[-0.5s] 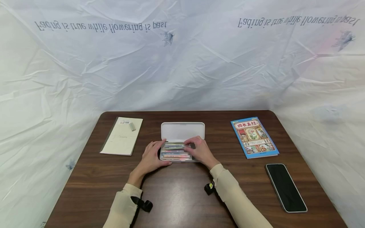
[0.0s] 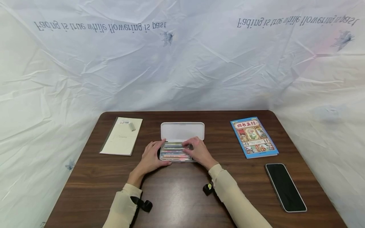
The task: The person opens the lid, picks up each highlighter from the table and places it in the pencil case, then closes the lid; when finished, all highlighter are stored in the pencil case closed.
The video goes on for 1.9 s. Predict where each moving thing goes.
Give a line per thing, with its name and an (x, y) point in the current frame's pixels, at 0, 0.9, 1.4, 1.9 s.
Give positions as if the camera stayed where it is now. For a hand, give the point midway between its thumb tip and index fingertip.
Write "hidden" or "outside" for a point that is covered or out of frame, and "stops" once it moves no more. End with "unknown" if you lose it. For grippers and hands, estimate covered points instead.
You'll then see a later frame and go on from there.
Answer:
white pencil case with hinged lid: (182, 142) (183, 143) (182, 151) (183, 151)
right hand: (184, 149) (203, 126) (201, 147) (200, 151)

